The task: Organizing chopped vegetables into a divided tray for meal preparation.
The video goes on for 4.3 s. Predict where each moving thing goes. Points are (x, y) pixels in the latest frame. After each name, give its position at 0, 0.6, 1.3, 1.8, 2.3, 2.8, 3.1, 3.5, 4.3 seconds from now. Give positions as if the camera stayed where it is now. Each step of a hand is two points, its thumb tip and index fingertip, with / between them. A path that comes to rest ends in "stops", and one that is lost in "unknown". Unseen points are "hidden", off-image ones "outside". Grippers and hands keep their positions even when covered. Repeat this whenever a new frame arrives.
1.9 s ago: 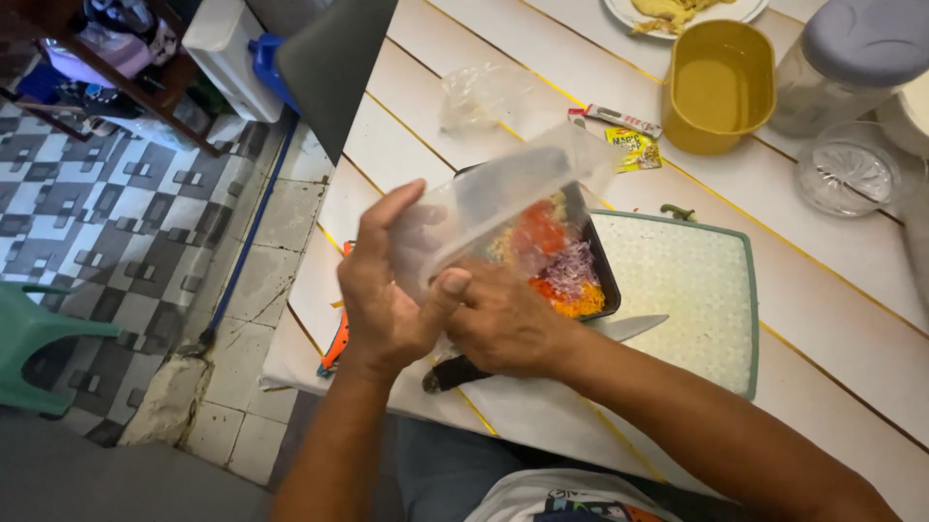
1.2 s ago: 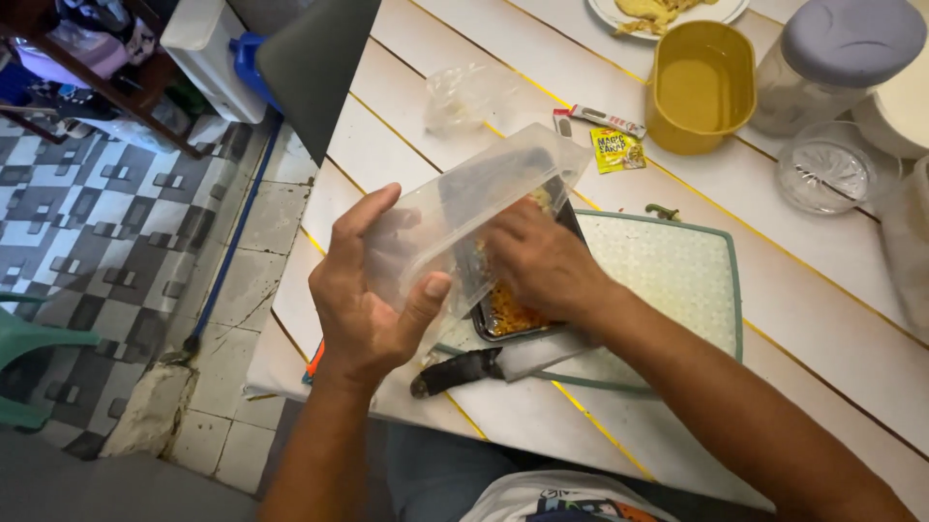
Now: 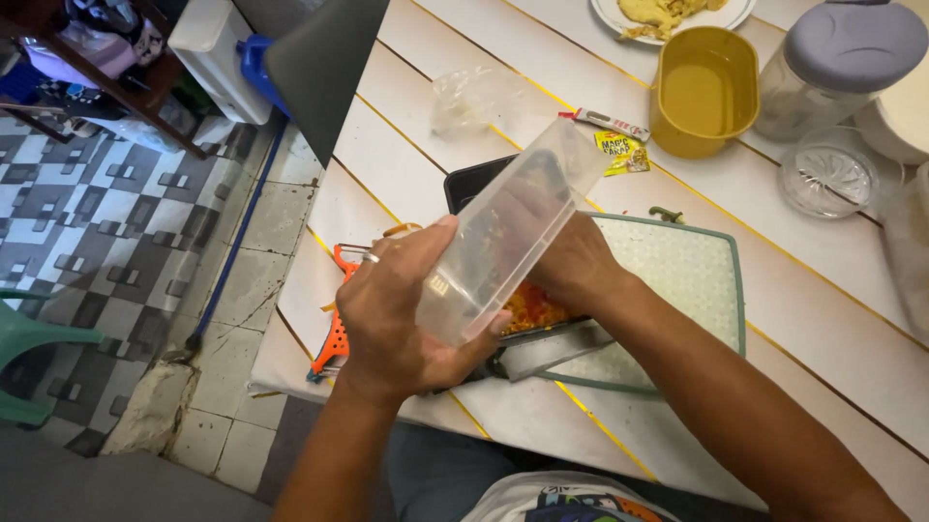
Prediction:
clear rectangular plastic container: (505, 232) (488, 230) (471, 220) (461, 217) (490, 232) (482, 221) (453, 220) (462, 232) (465, 236)
left hand: (506, 311)/(448, 232) (481, 301)/(417, 226) (457, 291)/(391, 212) (441, 281)/(372, 202) (481, 311)/(417, 231) (470, 293)/(406, 218) (443, 287)/(371, 216) (452, 298)/(389, 224) (447, 301)/(385, 230)
right hand: (499, 232)/(493, 220) (478, 284)/(454, 250) (462, 305)/(437, 287) (440, 298)/(424, 279) (500, 226)/(482, 198) (476, 292)/(453, 261) (524, 282)/(481, 234) (529, 255)/(495, 216) (518, 252)/(504, 248)

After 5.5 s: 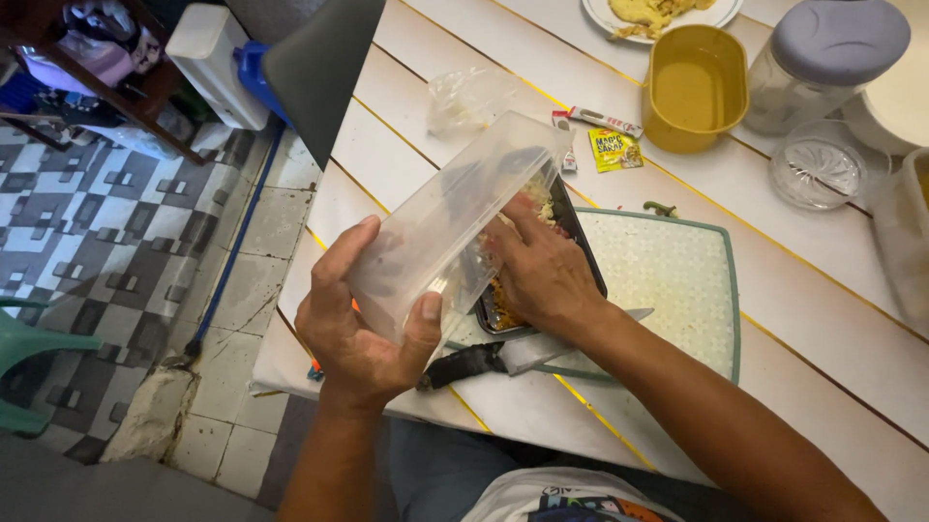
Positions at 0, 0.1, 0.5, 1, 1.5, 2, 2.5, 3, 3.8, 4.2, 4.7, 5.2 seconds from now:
clear rectangular plastic container: (453, 232) (455, 232) (450, 239) (456, 234) (465, 235) (479, 241) (473, 241) (484, 241) (450, 224) (475, 246) (459, 267) (481, 284)
left hand: (431, 296)/(365, 227) (436, 298)/(369, 229) (428, 296)/(367, 229) (433, 300)/(368, 228) (451, 301)/(387, 228) (460, 301)/(402, 236) (459, 310)/(397, 239) (470, 311)/(413, 247) (443, 305)/(378, 244) (448, 336)/(389, 278) (436, 373)/(357, 321) (447, 384)/(380, 336)
right hand: (490, 246)/(480, 213) (500, 252)/(481, 216) (495, 248)/(485, 228) (489, 242)/(503, 218) (511, 256)/(507, 202) (503, 275)/(499, 241) (510, 252)/(500, 238) (492, 243)/(495, 216) (527, 288)/(502, 246) (492, 259)/(514, 225) (515, 228)/(529, 227) (488, 249)/(512, 224)

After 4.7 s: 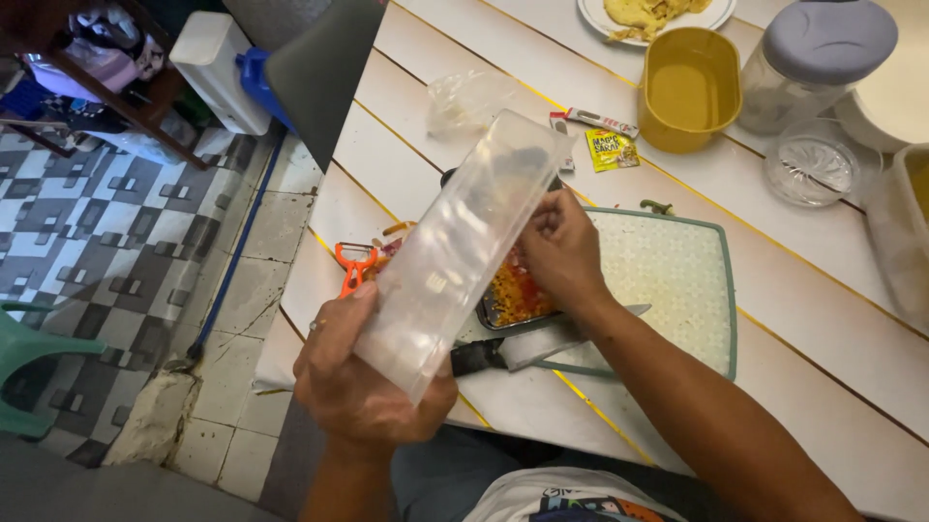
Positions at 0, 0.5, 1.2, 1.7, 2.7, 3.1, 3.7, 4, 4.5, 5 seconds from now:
clear rectangular plastic container: (462, 249) (483, 266) (492, 274) (453, 261) (481, 268) (492, 277) (490, 277) (479, 277) (462, 273) (458, 276)
left hand: (440, 352)/(364, 300) (451, 364)/(386, 314) (452, 364)/(400, 324) (436, 344)/(373, 304) (466, 360)/(393, 311) (478, 366)/(413, 320) (470, 362)/(407, 319) (466, 360)/(399, 319) (443, 361)/(378, 323) (434, 365)/(369, 326)
right hand: (515, 219)/(528, 218) (489, 240)/(512, 215) (499, 233)/(511, 218) (527, 251)/(508, 243) (506, 221)/(513, 220) (503, 218)/(502, 215) (497, 229)/(493, 212) (496, 225)/(495, 213) (503, 230)/(502, 222) (516, 230)/(507, 233)

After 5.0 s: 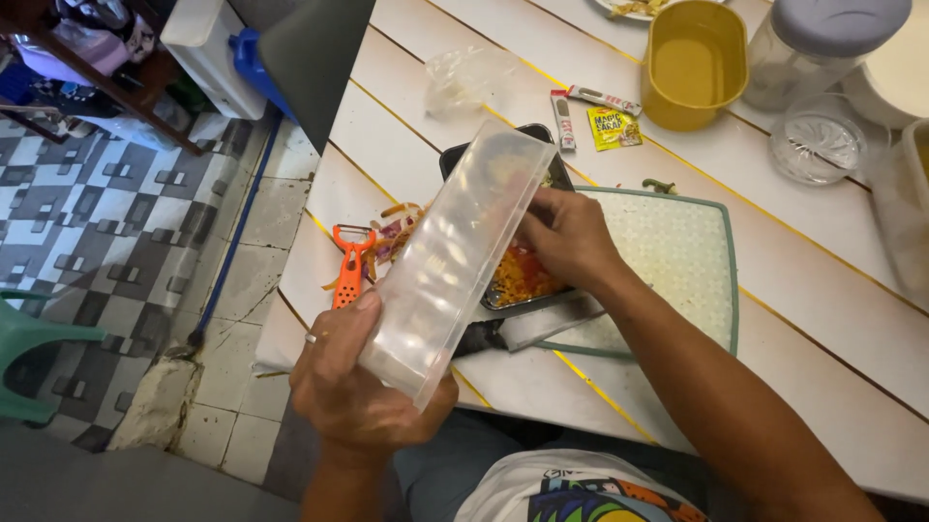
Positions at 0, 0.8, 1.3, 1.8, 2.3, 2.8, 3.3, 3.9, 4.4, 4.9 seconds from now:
clear rectangular plastic container: (456, 258) (456, 267) (423, 250) (428, 252) (398, 247) (395, 258) (404, 280) (397, 278) (450, 288) (401, 267)
left hand: (432, 349)/(364, 309) (432, 359)/(359, 319) (395, 335)/(320, 285) (389, 314)/(322, 265) (347, 299)/(276, 255) (327, 338)/(266, 283) (363, 361)/(292, 308) (366, 361)/(290, 306) (428, 383)/(352, 332) (338, 331)/(282, 284)
right hand: (516, 213)/(506, 216) (513, 221)/(505, 214) (536, 237)/(514, 215) (519, 270)/(478, 251) (522, 266)/(511, 250) (501, 236)/(495, 227) (493, 244)/(503, 212) (505, 228)/(529, 208) (485, 229)/(494, 210) (538, 230)/(526, 226)

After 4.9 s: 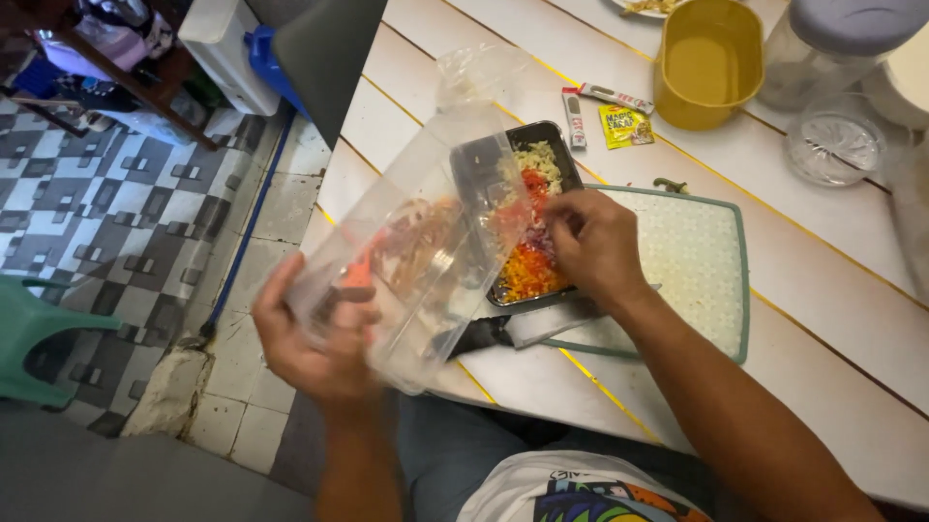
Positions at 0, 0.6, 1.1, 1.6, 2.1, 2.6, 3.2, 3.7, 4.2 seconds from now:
clear rectangular plastic container: (415, 249) (396, 253) (464, 267) (463, 272) (464, 265) (461, 263) (455, 265) (471, 266) (494, 259)
left hand: (352, 309)/(298, 263) (248, 305)/(277, 258) (372, 309)/(349, 246) (387, 299)/(355, 238) (400, 299)/(364, 239) (411, 300)/(367, 237) (410, 305)/(364, 241) (443, 319)/(385, 246) (477, 333)/(416, 255)
right hand: (552, 219)/(540, 215) (554, 209)/(538, 197) (387, 297)/(369, 289) (489, 259)/(469, 242) (511, 253)/(502, 223) (506, 265)/(485, 243) (498, 296)/(475, 284) (510, 284)/(489, 276) (508, 282)/(487, 285)

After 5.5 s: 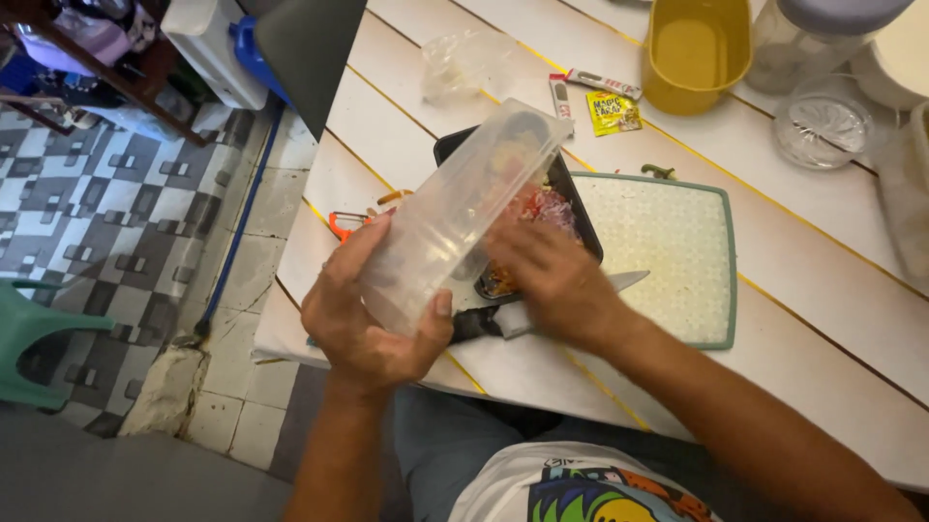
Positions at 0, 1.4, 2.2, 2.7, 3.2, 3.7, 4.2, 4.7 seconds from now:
clear rectangular plastic container: (459, 220) (472, 231) (513, 237) (465, 213) (438, 239) (429, 242) (429, 250) (439, 260)
left hand: (451, 300)/(385, 225) (451, 311)/(384, 231) (500, 318)/(442, 250) (448, 305)/(375, 240) (403, 338)/(323, 267) (388, 321)/(320, 259) (381, 317)/(323, 261) (410, 314)/(340, 259)
right hand: (511, 265)/(482, 250) (510, 232)/(496, 221) (528, 252)/(505, 231) (519, 247)/(519, 225) (517, 200)/(527, 218) (536, 193)/(532, 184) (516, 184)/(531, 179) (509, 214)/(501, 196)

